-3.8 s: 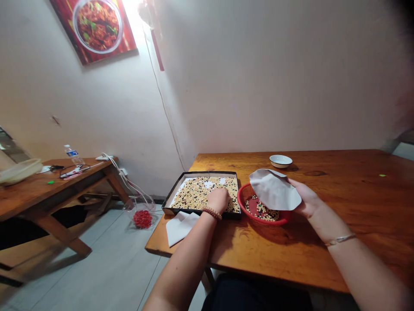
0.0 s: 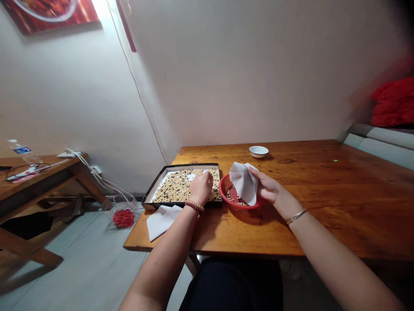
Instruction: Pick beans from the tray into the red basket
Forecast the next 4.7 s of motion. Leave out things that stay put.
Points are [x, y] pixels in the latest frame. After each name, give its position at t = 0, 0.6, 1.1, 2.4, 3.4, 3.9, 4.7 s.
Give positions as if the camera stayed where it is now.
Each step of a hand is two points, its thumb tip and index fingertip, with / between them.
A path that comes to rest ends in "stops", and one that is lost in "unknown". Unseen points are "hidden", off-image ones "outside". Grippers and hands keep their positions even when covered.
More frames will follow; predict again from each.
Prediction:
white paper napkin: [244, 181] [240, 179] [238, 182] [237, 183] [244, 192] [250, 181] [243, 178]
left hand: [210, 178]/[213, 179] [232, 179]/[230, 181] [231, 179]/[226, 181] [230, 184]/[228, 192] [233, 186]/[230, 182] [210, 184]/[206, 181] [208, 186]/[209, 189]
right hand: [247, 167]/[243, 167] [244, 168]/[236, 172] [235, 184]/[239, 168] [250, 167]/[239, 188] [234, 195]/[237, 194] [243, 175]/[247, 175] [246, 173]/[251, 176]

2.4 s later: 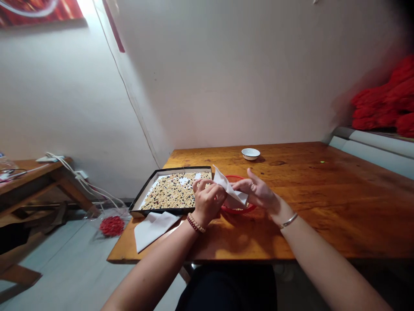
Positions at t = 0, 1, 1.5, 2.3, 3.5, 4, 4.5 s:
white paper napkin: [228, 188] [236, 196] [242, 186] [235, 182] [231, 199] [230, 192] [229, 186]
left hand: [222, 189]/[220, 197] [226, 191]/[222, 186] [202, 188]/[199, 185] [201, 191]/[202, 194] [220, 191]/[214, 189] [195, 189]/[195, 192] [196, 190]/[196, 195]
right hand: [242, 172]/[230, 193] [226, 200]/[229, 199] [235, 179]/[239, 179] [238, 177]/[243, 180] [222, 197]/[222, 195] unknown

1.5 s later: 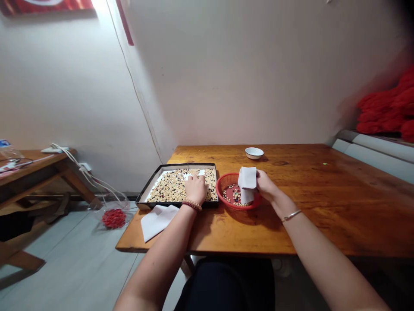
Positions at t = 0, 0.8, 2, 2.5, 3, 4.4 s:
white paper napkin: [247, 182] [240, 179] [236, 195] [235, 188] [234, 182] [244, 177]
left hand: [206, 184]/[203, 181] [205, 187]/[206, 189] [225, 187]/[219, 184] [200, 184]/[199, 187] [200, 185]/[200, 190] [202, 188]/[203, 192]
right hand: [241, 176]/[243, 176] [243, 174]/[248, 177] [228, 192]/[227, 191] unknown

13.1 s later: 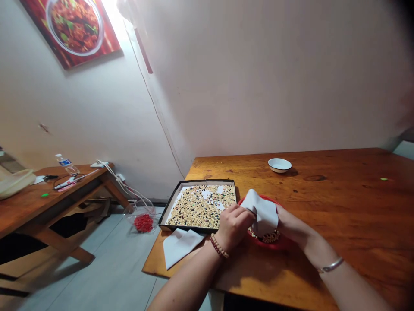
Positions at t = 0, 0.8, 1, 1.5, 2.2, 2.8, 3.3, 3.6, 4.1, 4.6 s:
white paper napkin: [261, 212] [259, 218] [264, 214] [266, 214] [269, 210] [263, 222] [258, 217] [257, 206] [271, 208] [273, 210]
left hand: [252, 214]/[253, 221] [250, 212]/[248, 214] [242, 207]/[238, 205] [230, 211]/[231, 214] [234, 201]/[235, 202] [253, 214]/[247, 211] [223, 208]/[222, 208] [224, 208]/[225, 212] [225, 208]/[225, 211] [223, 205]/[225, 207]
right hand: [256, 208]/[257, 210] [254, 219]/[250, 211] [256, 206]/[254, 205] [256, 208]/[259, 212] [263, 202]/[259, 200] [252, 217]/[247, 214] [250, 213]/[245, 207] [258, 202]/[254, 198] [276, 193]/[263, 193] [271, 194]/[259, 201]

